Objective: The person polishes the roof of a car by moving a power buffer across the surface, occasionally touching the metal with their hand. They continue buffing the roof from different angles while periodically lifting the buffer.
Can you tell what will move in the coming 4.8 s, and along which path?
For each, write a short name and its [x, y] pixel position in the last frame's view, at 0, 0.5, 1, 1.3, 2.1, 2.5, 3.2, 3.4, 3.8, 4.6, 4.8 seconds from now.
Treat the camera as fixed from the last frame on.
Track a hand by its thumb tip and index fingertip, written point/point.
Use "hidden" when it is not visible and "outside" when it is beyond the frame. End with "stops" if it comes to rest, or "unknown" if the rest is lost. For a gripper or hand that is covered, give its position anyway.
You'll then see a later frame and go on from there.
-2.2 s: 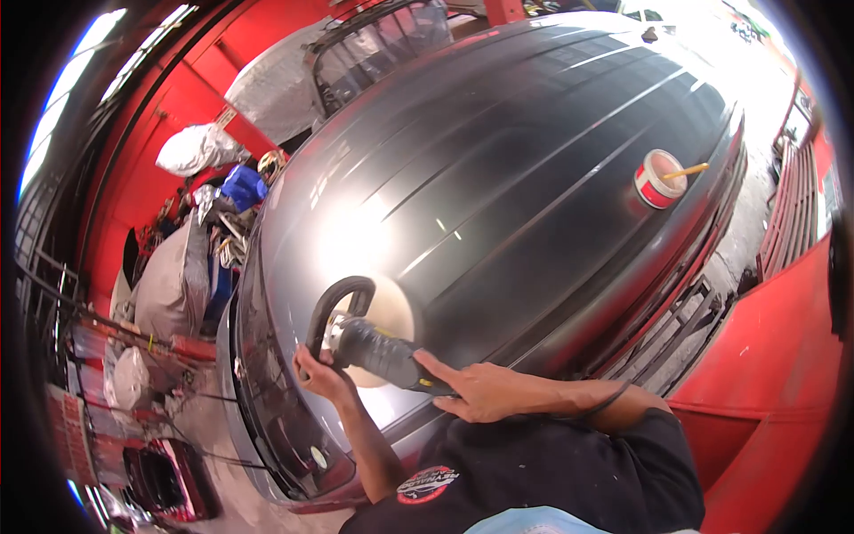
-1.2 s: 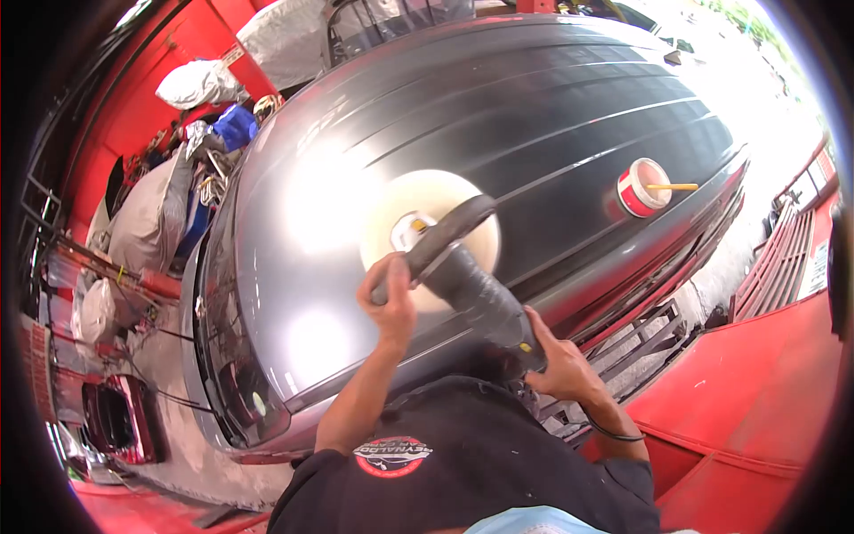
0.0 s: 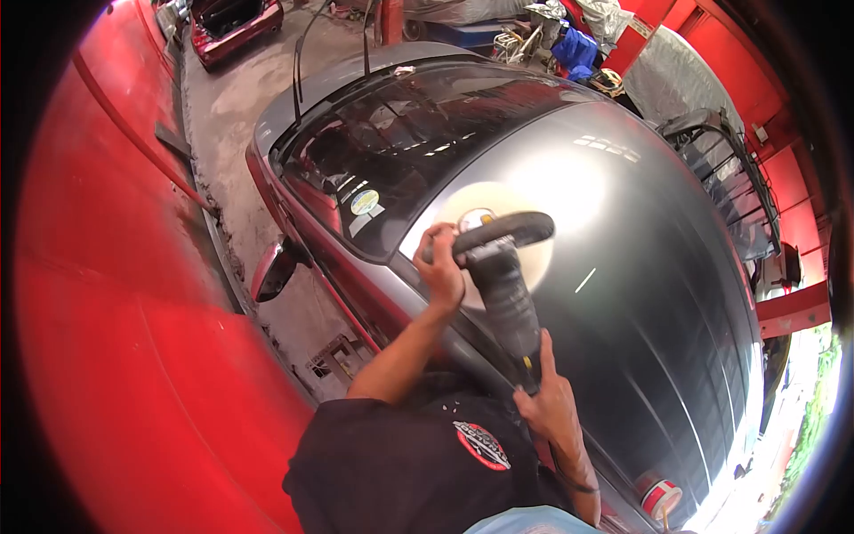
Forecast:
power buffer with cream pad: [496, 274] [447, 218] [641, 345] [669, 430] [562, 225] [533, 152] [633, 172] [676, 211] [723, 284] [731, 327] [720, 285]
left hand: [442, 228]/[450, 225] [391, 163]/[399, 164] [668, 285]/[659, 275] [721, 396]/[717, 379] [544, 156]/[540, 161] [503, 92]/[501, 97] [627, 112]/[623, 117] [682, 155]/[678, 160] [748, 247]/[743, 248] [755, 290]/[748, 291] [737, 244]/[732, 246]
right hand: [521, 385]/[551, 329] [470, 302]/[494, 256] [597, 431]/[633, 409] [622, 476]/[646, 473] [565, 313]/[595, 279] [546, 192]/[565, 173] [633, 207]/[647, 203] [672, 248]/[683, 245] [708, 315]/[717, 316] [720, 358]/[728, 361] [708, 324]/[721, 324]

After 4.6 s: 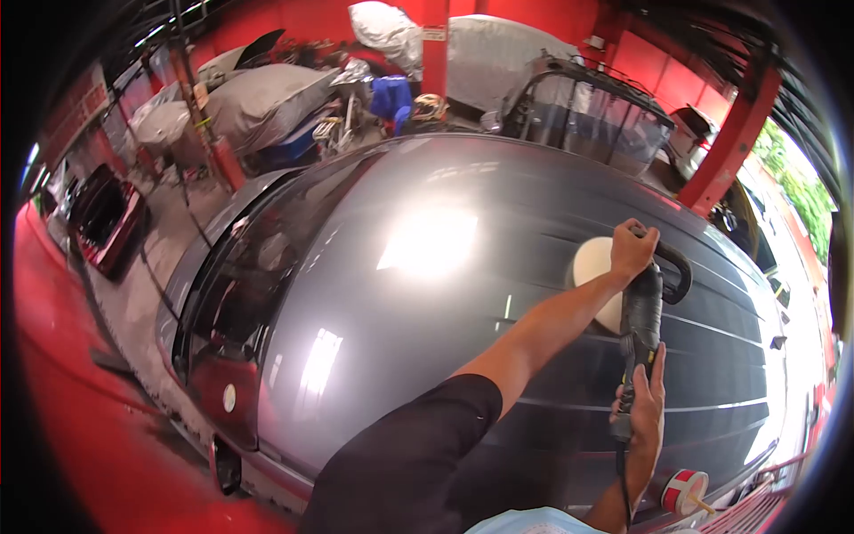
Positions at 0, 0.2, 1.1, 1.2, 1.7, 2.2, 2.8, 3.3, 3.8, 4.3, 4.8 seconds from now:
power buffer with cream pad: [640, 300] [587, 274] [322, 211] [317, 214] [419, 236] [594, 331] [313, 308] [531, 321] [669, 353] [465, 358] [597, 396]
left hand: [649, 227]/[643, 233] [584, 201]/[580, 209] [292, 175]/[299, 181] [285, 182]/[292, 187] [392, 172]/[395, 181] [614, 250]/[610, 257] [259, 262]/[264, 261] [496, 248]/[501, 238] [678, 280]/[676, 274] [403, 279]/[403, 274] [584, 305]/[585, 309]
right hand: [638, 361]/[660, 343] [587, 345]/[616, 320] [322, 230]/[341, 206] [323, 236]/[340, 211] [424, 296]/[453, 261] [562, 419]/[607, 390] [332, 377]/[357, 334] [514, 425]/[553, 385] [650, 426]/[673, 405] [492, 467]/[519, 402] [632, 499]/[655, 439]

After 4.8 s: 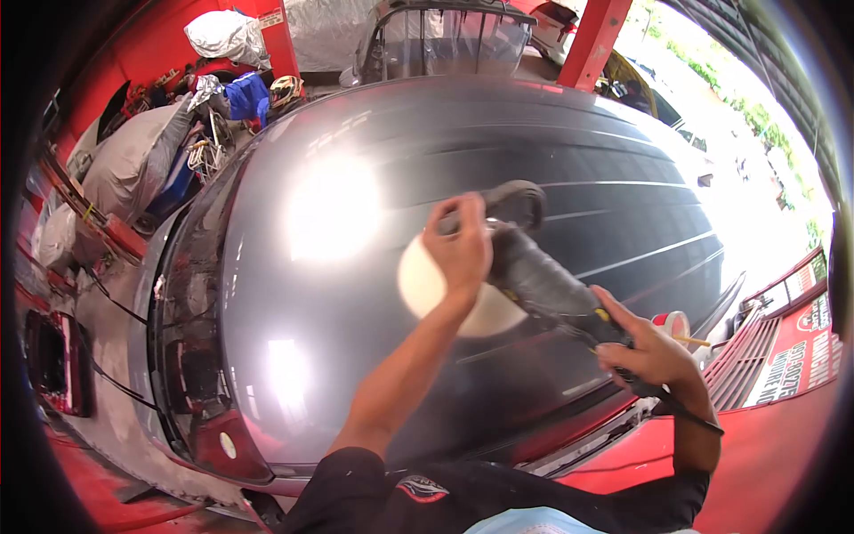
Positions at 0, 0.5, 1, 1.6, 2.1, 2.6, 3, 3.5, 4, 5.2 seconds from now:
power buffer with cream pad: [518, 270] [633, 252] [491, 269] [383, 304] [561, 272] [604, 259] [521, 286] [327, 323] [513, 264] [355, 303]
left hand: [467, 194]/[471, 198] [620, 174]/[617, 184] [451, 178]/[454, 188] [352, 230]/[357, 235] [596, 227]/[590, 229] [645, 217]/[636, 219] [550, 233]/[542, 235] [260, 264]/[262, 264] [494, 174]/[490, 182] [273, 249]/[277, 244]
right hand: [606, 352]/[600, 289] [696, 310]/[693, 274] [590, 335]/[585, 273] [395, 412]/[428, 362] [484, 358]/[527, 337] [546, 327]/[574, 313] [455, 387]/[498, 357] [382, 415]/[389, 358] [512, 373]/[537, 322] [414, 391]/[421, 334]

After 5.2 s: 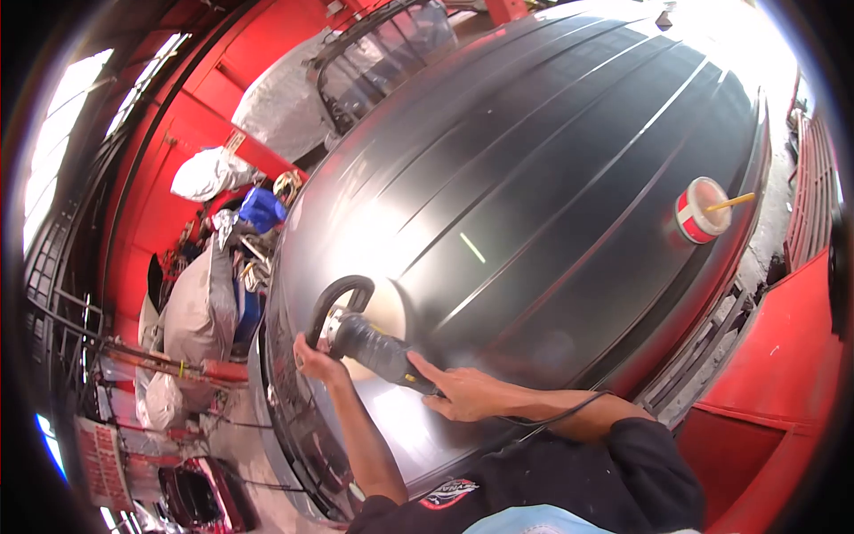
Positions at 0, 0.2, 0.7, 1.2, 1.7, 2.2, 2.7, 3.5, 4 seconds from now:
power buffer with cream pad: [368, 343] [337, 382] [432, 290] [499, 235] [349, 370] [336, 454] [484, 393] [637, 229] [536, 392]
left hand: [301, 332]/[304, 326] [280, 384]/[285, 376] [368, 266]/[373, 265] [442, 181]/[452, 185] [310, 356]/[311, 353] [306, 461]/[301, 458] [411, 361]/[407, 353] [594, 152]/[599, 158] [480, 388]/[481, 382]
right hand: [430, 396]/[420, 345] [395, 418]/[378, 377] [523, 355]/[513, 298] [590, 311]/[583, 249] [412, 412]/[397, 362] [379, 480]/[359, 445] [573, 458]/[567, 397] [678, 331]/[691, 271] [616, 461]/[625, 399]

